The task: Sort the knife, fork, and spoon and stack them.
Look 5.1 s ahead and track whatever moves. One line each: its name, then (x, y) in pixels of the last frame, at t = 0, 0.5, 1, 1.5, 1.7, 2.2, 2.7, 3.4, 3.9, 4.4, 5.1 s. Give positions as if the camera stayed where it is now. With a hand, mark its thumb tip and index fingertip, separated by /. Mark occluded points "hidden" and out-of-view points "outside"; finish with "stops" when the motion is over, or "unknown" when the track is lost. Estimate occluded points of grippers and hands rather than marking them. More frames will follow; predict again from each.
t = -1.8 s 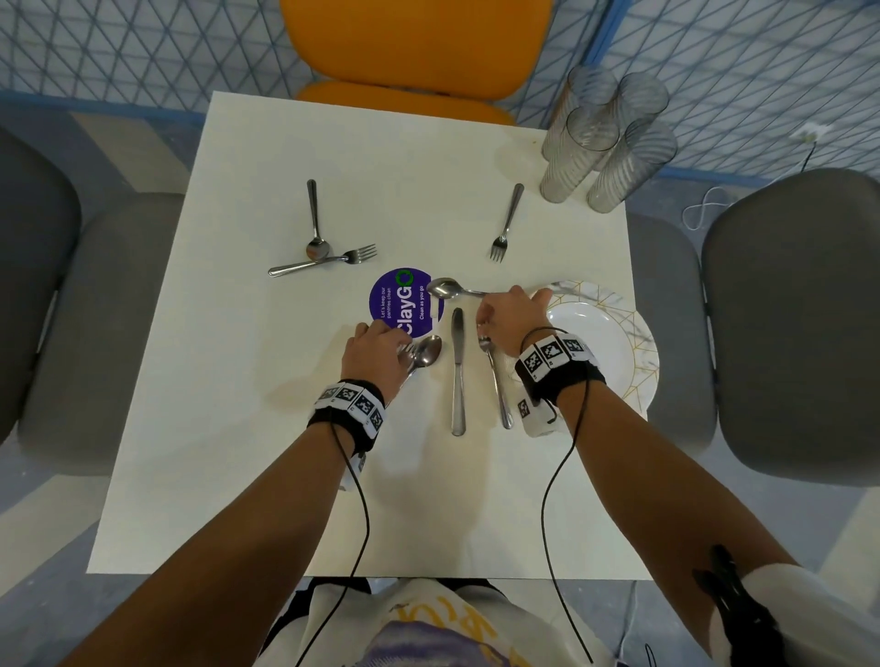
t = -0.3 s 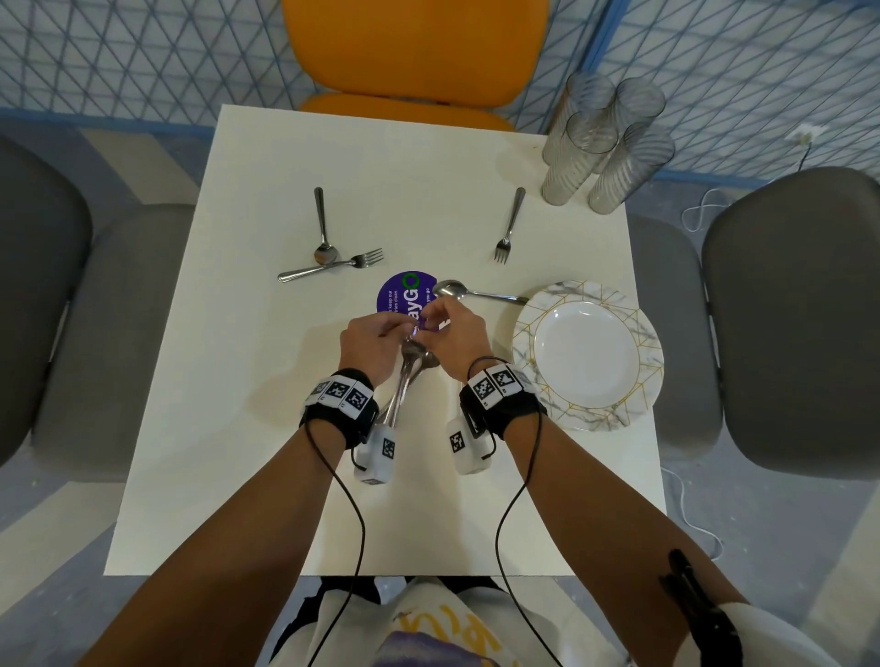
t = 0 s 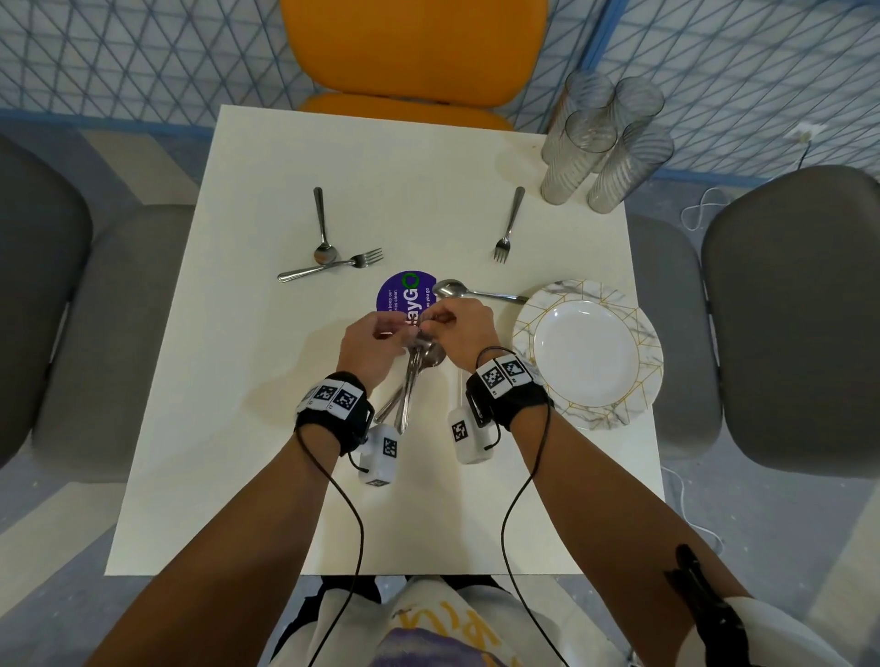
silver fork: (410, 377) (411, 370) (413, 362) (420, 312) (415, 295) (410, 276) (410, 266) (398, 292) (404, 295) (351, 297) (285, 288)
silver fork: (510, 226) (510, 226) (510, 226) (510, 226) (510, 226) (502, 251) (432, 242) (407, 293) (407, 300) (357, 307) (305, 303)
silver fork: (331, 265) (331, 265) (331, 265) (331, 265) (331, 265) (331, 265) (331, 265) (331, 265) (331, 265) (331, 265) (352, 262)
left hand: (413, 330)/(406, 321) (411, 342)/(423, 337) (411, 338)/(429, 337) (419, 308)/(436, 314) (414, 290)/(429, 295) (408, 270)/(426, 273) (408, 256)/(431, 263) (400, 279)/(420, 287) (399, 284)/(426, 288) (350, 287)/(363, 291) (288, 281)/(294, 283)
right hand: (425, 323)/(425, 316) (430, 314)/(429, 305) (429, 309)/(427, 301) (442, 257)/(442, 255) (494, 224)/(483, 220) (508, 228)/(503, 233) (431, 221)/(442, 219) (409, 249)/(421, 248) (410, 257)/(421, 260) (379, 244)/(383, 245) (385, 261)/(391, 260)

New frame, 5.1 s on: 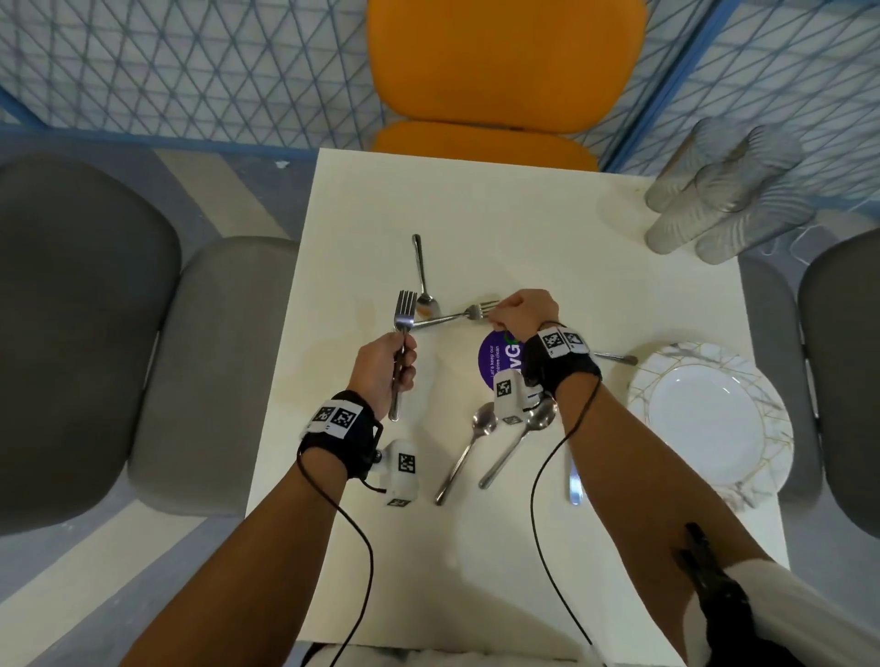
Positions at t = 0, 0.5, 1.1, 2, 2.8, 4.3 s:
silver fork: (400, 352) (454, 337) hidden hidden hidden hidden
silver fork: (400, 352) (463, 344) hidden hidden hidden hidden
silver fork: (455, 316) (503, 343) (555, 381) (559, 406) (572, 429) (543, 472)
silver spoon: (518, 441) (518, 441) (518, 441) (518, 441) (526, 424) (498, 416)
left hand: (401, 343)/(411, 349) (456, 322)/(475, 339) (551, 365)/(573, 378) (557, 380)/(574, 399) (531, 434)/(523, 409) (534, 410)/(527, 425)
right hand: (491, 318)/(496, 316) (547, 293)/(544, 287) (585, 321)/(577, 306) (584, 345)/(572, 335) (592, 375)/(583, 367) (566, 353)/(559, 344)

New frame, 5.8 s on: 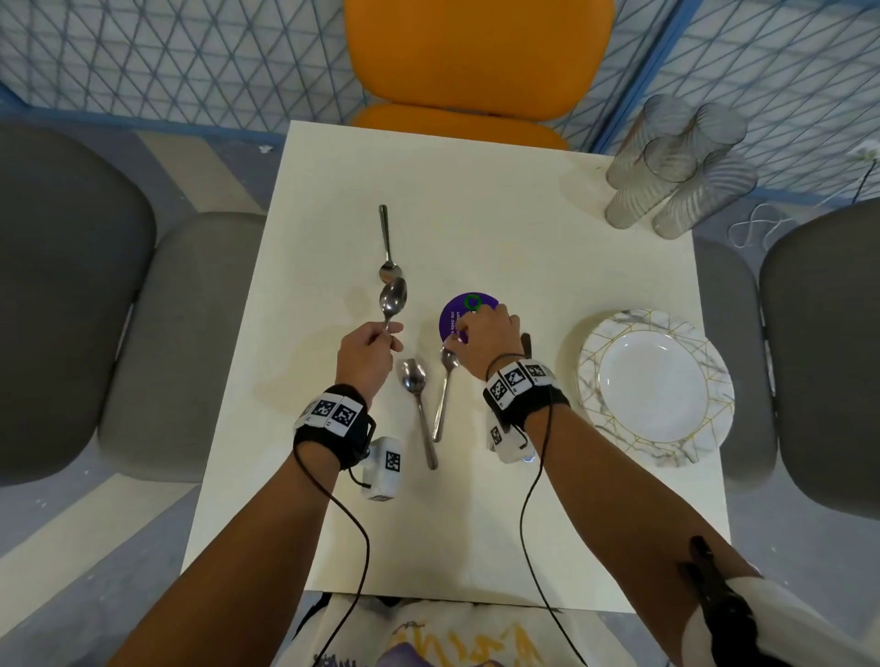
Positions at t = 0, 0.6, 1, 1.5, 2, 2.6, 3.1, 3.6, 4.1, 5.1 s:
silver spoon: (445, 389) (416, 339) (398, 334) (383, 335) (358, 350) hidden hidden hidden hidden hidden
silver spoon: (421, 411) (421, 411) (421, 411) (421, 411) (420, 416) (371, 347) (366, 344) (330, 313) (324, 296) hidden
silver spoon: (386, 245) (386, 245) (386, 245) (386, 245) (386, 245) (386, 245) (386, 245) (385, 242) (391, 240) (419, 334)
left hand: (381, 340)/(400, 331) (393, 325)/(411, 326) (392, 329)/(416, 328) (377, 337)/(401, 337) (359, 350)/(369, 354) (368, 342)/(387, 348) (367, 336)/(384, 344) (327, 314)/(335, 314) (321, 299)/(329, 297) (415, 324)/(438, 332)
right hand: (451, 337)/(461, 326) (444, 281)/(445, 279) (424, 280)/(428, 270) (420, 280)/(424, 288) (418, 368)/(421, 367) (391, 297)/(393, 293) (378, 294)/(388, 297) (384, 256)/(410, 269) (407, 249)/(418, 262) (426, 279)/(440, 271)

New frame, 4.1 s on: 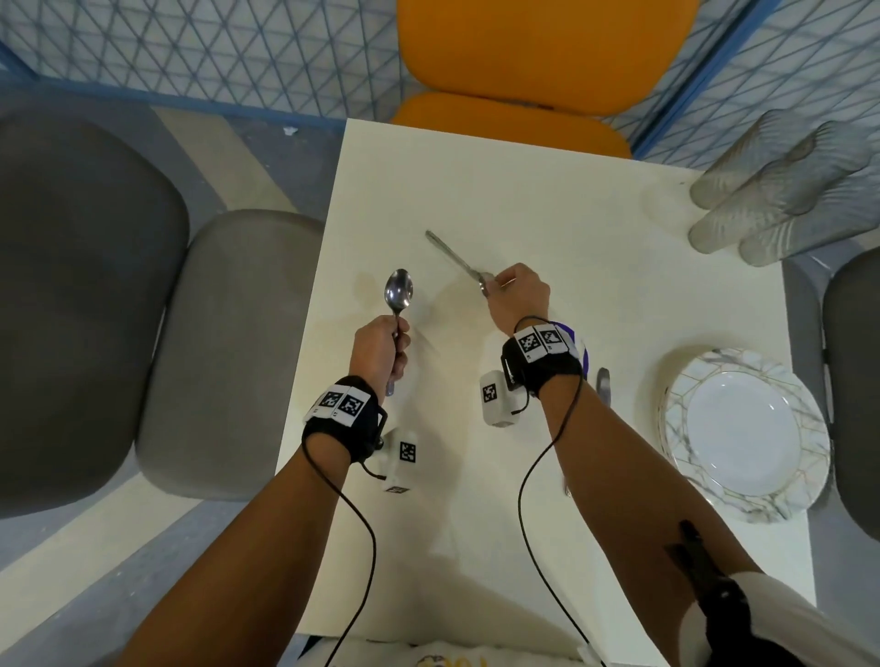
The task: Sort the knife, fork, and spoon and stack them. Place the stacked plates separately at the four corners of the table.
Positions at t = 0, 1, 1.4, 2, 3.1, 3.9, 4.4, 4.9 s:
silver spoon: (462, 263) (516, 387) (538, 402) (539, 413) (539, 424) (535, 471) stops
white plate with gold marbled rim: (744, 433) (744, 433) (744, 433) (744, 433) (744, 433) (744, 433) (734, 430) (711, 406)
left hand: (394, 332)/(404, 332) (509, 372)/(534, 383) (547, 390)/(548, 407) (541, 408)/(537, 406) (542, 418)/(537, 420) (636, 381)/(633, 380) (682, 404)/(673, 405) (678, 362)/(662, 362)
right hand: (483, 275)/(492, 288) (527, 327)/(541, 316) (538, 346)/(557, 338) (557, 353)/(549, 355) (550, 359)/(542, 367) (722, 384)/(712, 378) (782, 428)/(818, 428) (772, 399)/(781, 394)

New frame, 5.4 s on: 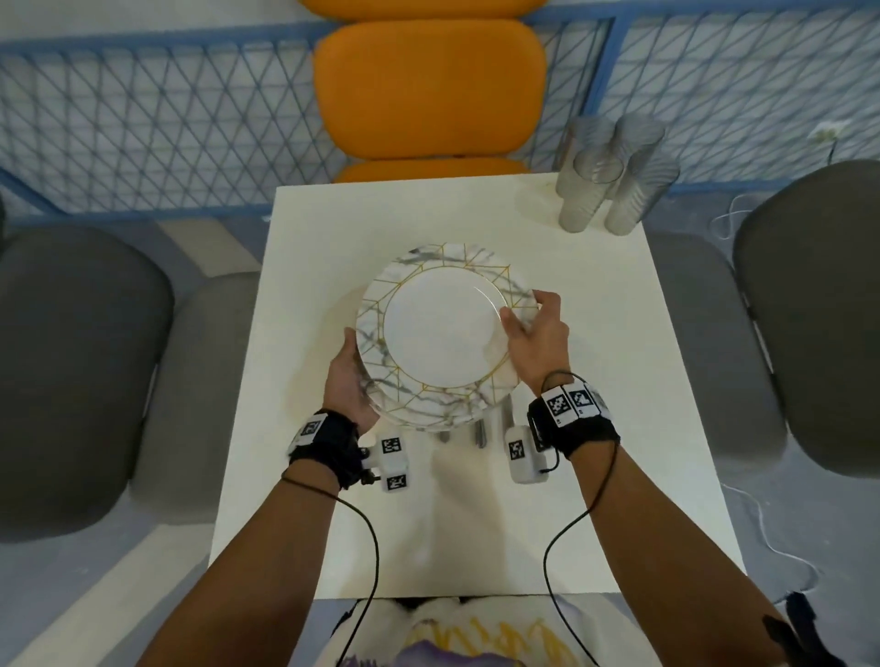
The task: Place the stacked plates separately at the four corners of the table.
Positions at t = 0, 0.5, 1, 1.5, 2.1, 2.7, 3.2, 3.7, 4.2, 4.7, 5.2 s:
white plate with gold marbled rim: (447, 331) (488, 297) (614, 350) (605, 352) (601, 346) stops
white plate with gold marbled rim: hidden (383, 339) (406, 330) (425, 325) (427, 332) (439, 329) (447, 308) (453, 212) (449, 228) (447, 223) (449, 220)
white plate with gold marbled rim: hidden hidden hidden hidden hidden hidden (413, 337) (350, 342) (324, 336) (342, 335) (345, 332)
left hand: (352, 332)/(392, 335) (322, 330)/(342, 338) (346, 325)/(364, 335) (374, 320)/(392, 325) (377, 326)/(393, 331) (390, 308)/(396, 329) (344, 316)/(370, 325) (268, 326)/(291, 342) (258, 332)/(284, 326) (272, 325)/(301, 326) (269, 322)/(302, 323)
right hand: (507, 309)/(533, 297) (572, 309)/(567, 309) (682, 370)/(687, 371) (666, 367)/(670, 381) (605, 380)/(660, 354) (567, 312)/(584, 298) (513, 262)/(520, 247) (518, 203)/(525, 198) (497, 224)/(506, 223) (431, 262)/(488, 232) (435, 259)/(490, 228)

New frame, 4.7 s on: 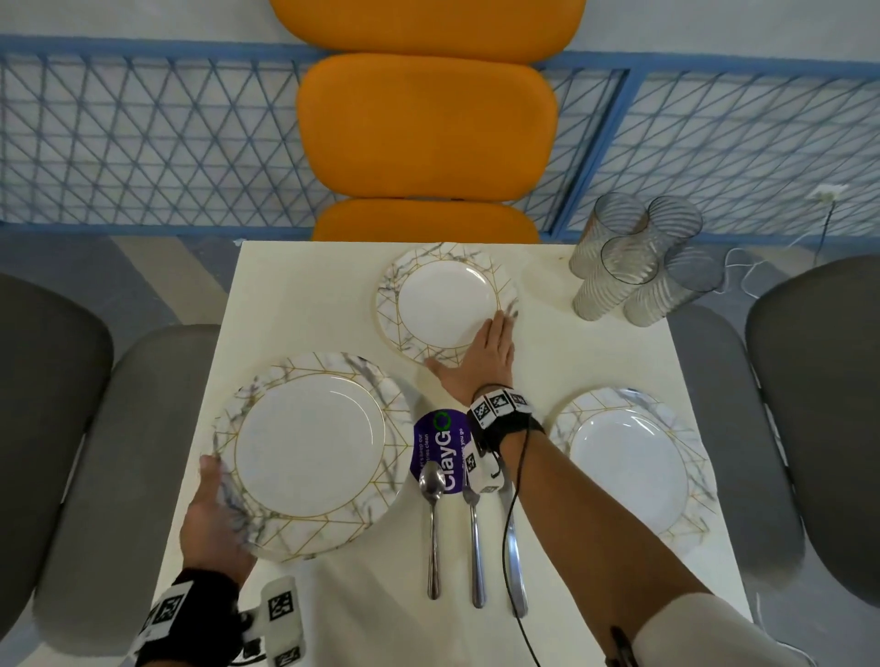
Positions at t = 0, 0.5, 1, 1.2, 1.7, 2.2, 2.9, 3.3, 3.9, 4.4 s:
white plate with gold marbled rim: (312, 448) (316, 446) (324, 452) (331, 455) (322, 450) (275, 465) (260, 464) stops
white plate with gold marbled rim: hidden hidden hidden (249, 493) (36, 540) outside (79, 529) (307, 552) outside outside
left hand: (218, 457)/(259, 447) (214, 455)/(259, 447) (215, 460)/(250, 457) (173, 485)/(229, 481) outside outside outside/(8, 555) (184, 555)/(234, 539) outside/(370, 660) outside/(368, 657)
right hand: (427, 357)/(495, 320) (431, 354)/(497, 316) (400, 391)/(404, 378) (409, 393)/(409, 386) (402, 426)/(407, 415) (352, 442)/(360, 438) (345, 457)/(357, 435) (404, 492)/(401, 486) (558, 660)/(556, 639) outside/(558, 658)

